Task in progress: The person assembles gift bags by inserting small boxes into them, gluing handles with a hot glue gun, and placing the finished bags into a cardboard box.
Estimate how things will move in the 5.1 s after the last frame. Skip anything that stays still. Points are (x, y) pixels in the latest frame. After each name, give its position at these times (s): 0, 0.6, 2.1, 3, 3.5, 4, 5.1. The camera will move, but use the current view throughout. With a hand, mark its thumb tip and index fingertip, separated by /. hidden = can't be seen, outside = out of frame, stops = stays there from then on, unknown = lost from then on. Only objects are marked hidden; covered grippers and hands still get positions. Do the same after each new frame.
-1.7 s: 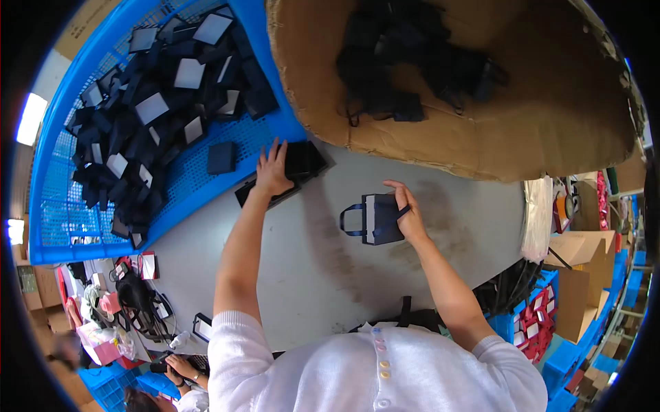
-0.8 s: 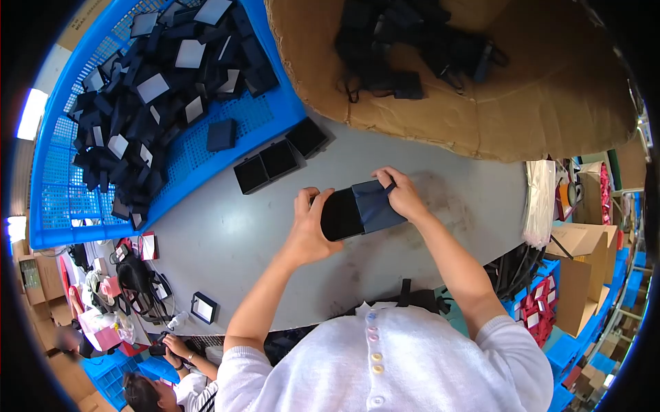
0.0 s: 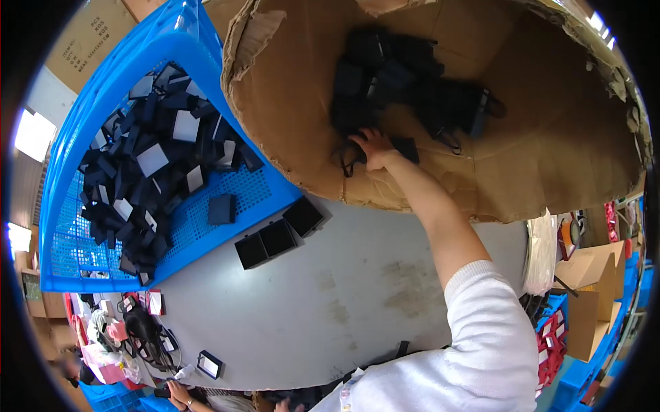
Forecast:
navy gift bag with ribbon handles: (369, 150) (419, 215) (331, 316) (403, 256) (435, 273) (389, 315) (309, 367)
small black open box: (303, 216) (303, 216) (303, 216) (335, 259) (347, 287) (347, 315) hidden
left hand: (297, 398)/(291, 391) (372, 307)/(362, 281) (370, 315)/(322, 284) (347, 272)/(321, 245) (347, 315)/(333, 260) (346, 342)/(338, 297) (307, 367)/(304, 355)
right hand: (371, 166)/(357, 137) (413, 218)/(404, 207) (349, 280)/(348, 268) (422, 237)/(414, 236) (456, 252)/(446, 250) (407, 282)/(400, 274) (371, 262)/(379, 229)

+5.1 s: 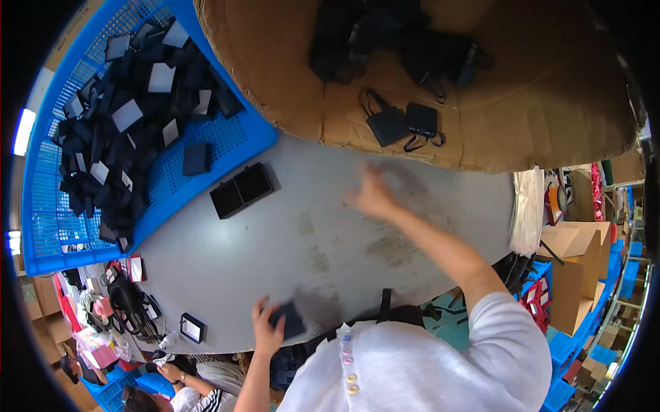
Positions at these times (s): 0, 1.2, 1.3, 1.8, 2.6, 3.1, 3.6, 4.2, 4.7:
navy gift bag with ribbon handles: (388, 127) (337, 254) (331, 242) (353, 222) (384, 206) (390, 211) (408, 235) (357, 246) hidden
small black open box: (254, 182) (254, 182) (254, 182) (254, 182) (274, 214) (269, 234) (326, 296) (324, 273) hidden
left hand: (287, 322)/(283, 307) (336, 317)/(309, 238) (345, 297)/(303, 233) (344, 261)/(302, 208) (268, 243)/(287, 195) (254, 254)/(275, 217) (318, 318)/(307, 259) (336, 287)/(325, 236) (283, 359)/(275, 347)
right hand: (350, 203)/(358, 169) (350, 201)/(352, 173) (336, 243)/(327, 208) (343, 197)/(330, 203) (398, 180)/(383, 188) (411, 193)/(395, 200) (410, 212)/(397, 218) (360, 227)/(357, 229) (427, 145)/(413, 113)

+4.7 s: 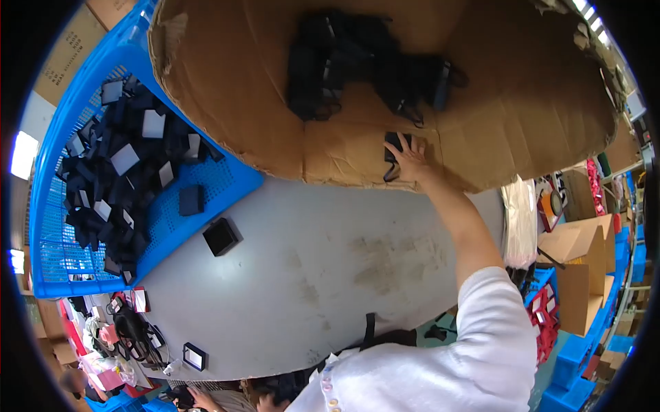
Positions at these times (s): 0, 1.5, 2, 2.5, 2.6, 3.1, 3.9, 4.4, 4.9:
navy gift bag with ribbon handles: (398, 146) (329, 235) (310, 256) (300, 317) (294, 332) hidden hidden hidden hidden
small black open box: (220, 237) (223, 236) (267, 272) hidden hidden hidden hidden hidden hidden
navy gift bag with ribbon handles: hidden hidden hidden hidden hidden hidden (358, 106) (383, 133) (383, 133)
left hand: (280, 385)/(272, 374) (216, 250)/(227, 224) (276, 294)/(253, 252) (305, 319)/(277, 286) (290, 322)/(277, 302) (308, 371)/(294, 367) (338, 256)/(321, 250) stops
right hand: (406, 173)/(389, 143) (336, 214)/(330, 214) (312, 235)/(310, 230) (309, 301)/(306, 289) (296, 325)/(292, 305) (398, 93)/(402, 81) (371, 100)/(355, 82) (385, 33)/(386, 28) (363, 113)/(366, 94)

